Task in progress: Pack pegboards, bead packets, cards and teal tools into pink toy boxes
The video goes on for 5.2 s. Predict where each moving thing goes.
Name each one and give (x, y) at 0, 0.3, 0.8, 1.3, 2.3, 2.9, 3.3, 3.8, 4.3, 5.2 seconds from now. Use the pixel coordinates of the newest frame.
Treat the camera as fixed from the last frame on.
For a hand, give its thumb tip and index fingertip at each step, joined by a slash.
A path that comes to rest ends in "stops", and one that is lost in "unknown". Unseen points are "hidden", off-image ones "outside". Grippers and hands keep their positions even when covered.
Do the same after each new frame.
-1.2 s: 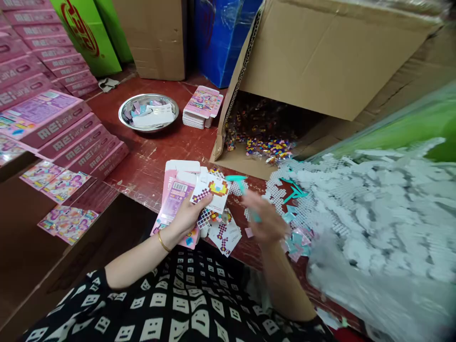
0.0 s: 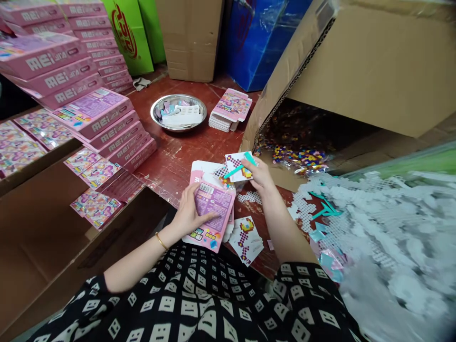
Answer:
bundle of card, pegboard and bead packet: (237, 168) (230, 170) (233, 182) hidden hidden hidden hidden hidden hidden hidden
teal plastic tool: (240, 166) (234, 167) (236, 178) hidden hidden hidden hidden hidden hidden hidden
pink toy box: (210, 215) (209, 214) (218, 209) (225, 203) (219, 213) (227, 213) (222, 202) (219, 207) (220, 203) (197, 169)
left hand: (217, 212)/(201, 182) (214, 212)/(198, 184) (220, 210)/(210, 192) (216, 218)/(201, 196) (199, 215)/(201, 208) (202, 228)/(203, 219) (209, 218)/(207, 201) (200, 211)/(207, 201) (201, 211)/(207, 204) (155, 175)/(140, 158)

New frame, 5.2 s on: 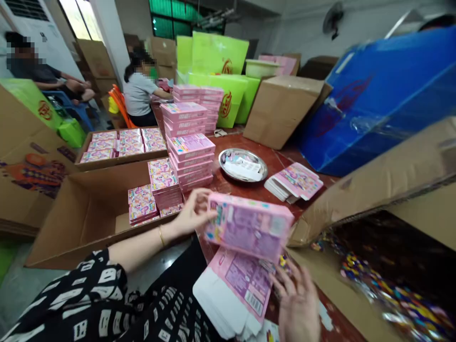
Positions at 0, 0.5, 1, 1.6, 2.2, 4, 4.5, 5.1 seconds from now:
pink toy box: (248, 226) (198, 138) stops
pink toy box: (237, 280) (242, 266) (258, 271) (272, 279) (276, 283) outside (244, 245) (265, 268)
left hand: (215, 212)/(210, 192) (189, 147)/(189, 137) (239, 266)/(239, 233) (260, 266)/(256, 232) (261, 277)/(262, 260) unknown
right hand: (290, 288)/(295, 267) (248, 260)/(256, 247) (266, 242)/(276, 247) (288, 271)/(332, 264) (287, 300)/(298, 288) outside outside outside

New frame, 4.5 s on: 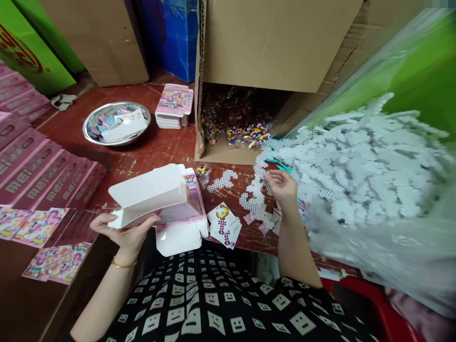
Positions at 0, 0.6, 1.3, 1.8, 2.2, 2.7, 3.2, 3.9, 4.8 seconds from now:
pink toy box: (153, 201) (164, 203) (184, 208) (181, 204) (173, 202) (178, 202) (173, 208) stops
small pink packet: hidden (250, 216) (254, 203) (217, 214) hidden hidden hidden hidden hidden
packet of colorful beads: hidden hidden hidden hidden (240, 141) (226, 185) (207, 230) (184, 224) (183, 216)
white pattern card: (224, 224) (224, 224) (224, 224) (224, 224) (224, 224) (224, 224) (224, 224) (226, 220) (221, 182)
white plastic pegboard: (252, 198) (251, 193) (253, 184) stops
left hand: (159, 215)/(116, 218) (164, 219)/(137, 209) (172, 222)/(148, 216) (174, 219)/(142, 202) (164, 213)/(130, 197) (195, 215)/(165, 180) (217, 244)/(220, 232) (181, 220)/(181, 216) (177, 211)/(178, 204)
right hand: (261, 173)/(268, 174) (256, 205)/(259, 203) (251, 200)/(257, 200) (201, 208)/(198, 197) (231, 143)/(235, 145) (239, 174)/(233, 177) (208, 211)/(205, 213) (225, 212)/(230, 212) (219, 183)/(230, 178)

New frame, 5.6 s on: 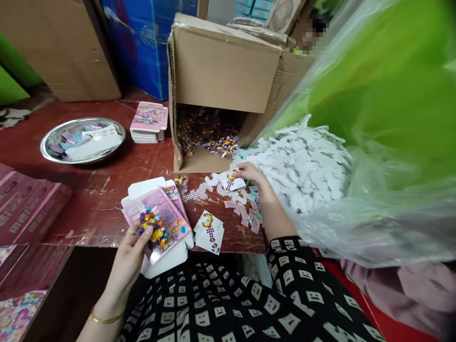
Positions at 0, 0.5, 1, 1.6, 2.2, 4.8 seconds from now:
packet of colorful beads: (154, 231) (157, 217) (177, 218) (173, 233) (175, 230) (153, 213)
white pattern card: (232, 180) (222, 182) (187, 182) (178, 201) (176, 199) (172, 203)
white plastic pegboard: (232, 190) (232, 189) (173, 216) (171, 233) (170, 231) (150, 210)
teal plastic tool: hidden hidden (249, 175) (249, 175) (251, 170) (139, 222)
left hand: (154, 223)/(151, 215) (159, 217)/(152, 207) (174, 197)/(176, 190) (180, 211)/(173, 207) (176, 207)/(169, 202) (149, 242)/(138, 215)
right hand: (227, 174)/(234, 173) (209, 181)/(213, 172) (188, 182)/(194, 169) (216, 175)/(220, 171) (242, 167)/(244, 168) (164, 226)/(163, 188)

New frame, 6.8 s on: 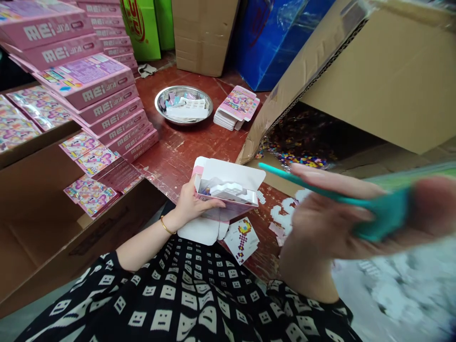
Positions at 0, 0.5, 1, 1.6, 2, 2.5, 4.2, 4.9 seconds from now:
pink toy box: (228, 190) (229, 193) (227, 186) (230, 188) (233, 192) (232, 204) (236, 197) (66, 62)
teal plastic tool: (342, 199) (263, 183) (213, 189) (214, 191) (220, 195) hidden hidden hidden
left hand: (224, 206)/(210, 183) (224, 215)/(214, 184) (220, 205)/(194, 172) (218, 209)/(200, 182) (222, 210)/(213, 184) (220, 209)/(218, 195) (202, 209)/(196, 186) (71, 88)/(50, 65)
right hand: (313, 200)/(344, 151) (245, 185)/(243, 162) (251, 202)/(258, 184) (209, 202)/(214, 201) (260, 202)/(251, 190) (246, 223)/(245, 203) (273, 197)/(274, 189) (216, 189)/(217, 180)

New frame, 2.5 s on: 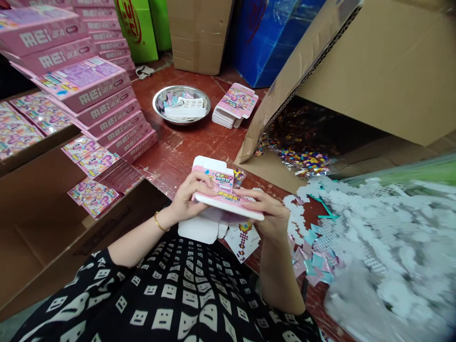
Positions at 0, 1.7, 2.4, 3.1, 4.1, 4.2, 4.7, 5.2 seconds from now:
pink toy box: (228, 201) (233, 195) (62, 67) stops
pink toy box: (207, 198) (207, 198) (209, 203) (215, 202) (245, 192) (255, 189) (222, 185) (215, 187)
left hand: (217, 207)/(214, 193) (199, 208)/(193, 185) (68, 91)/(46, 70) (209, 205)/(204, 182) (242, 200)/(227, 174) (244, 202)/(229, 173) (216, 192)/(199, 177) (208, 194)/(218, 184)
right hand: (243, 220)/(241, 201) (270, 194)/(271, 186) (215, 188)/(216, 179) (222, 180)/(230, 183) (248, 207)/(259, 190) (251, 209)/(263, 189) (225, 198)/(244, 199) (229, 201)/(223, 188)

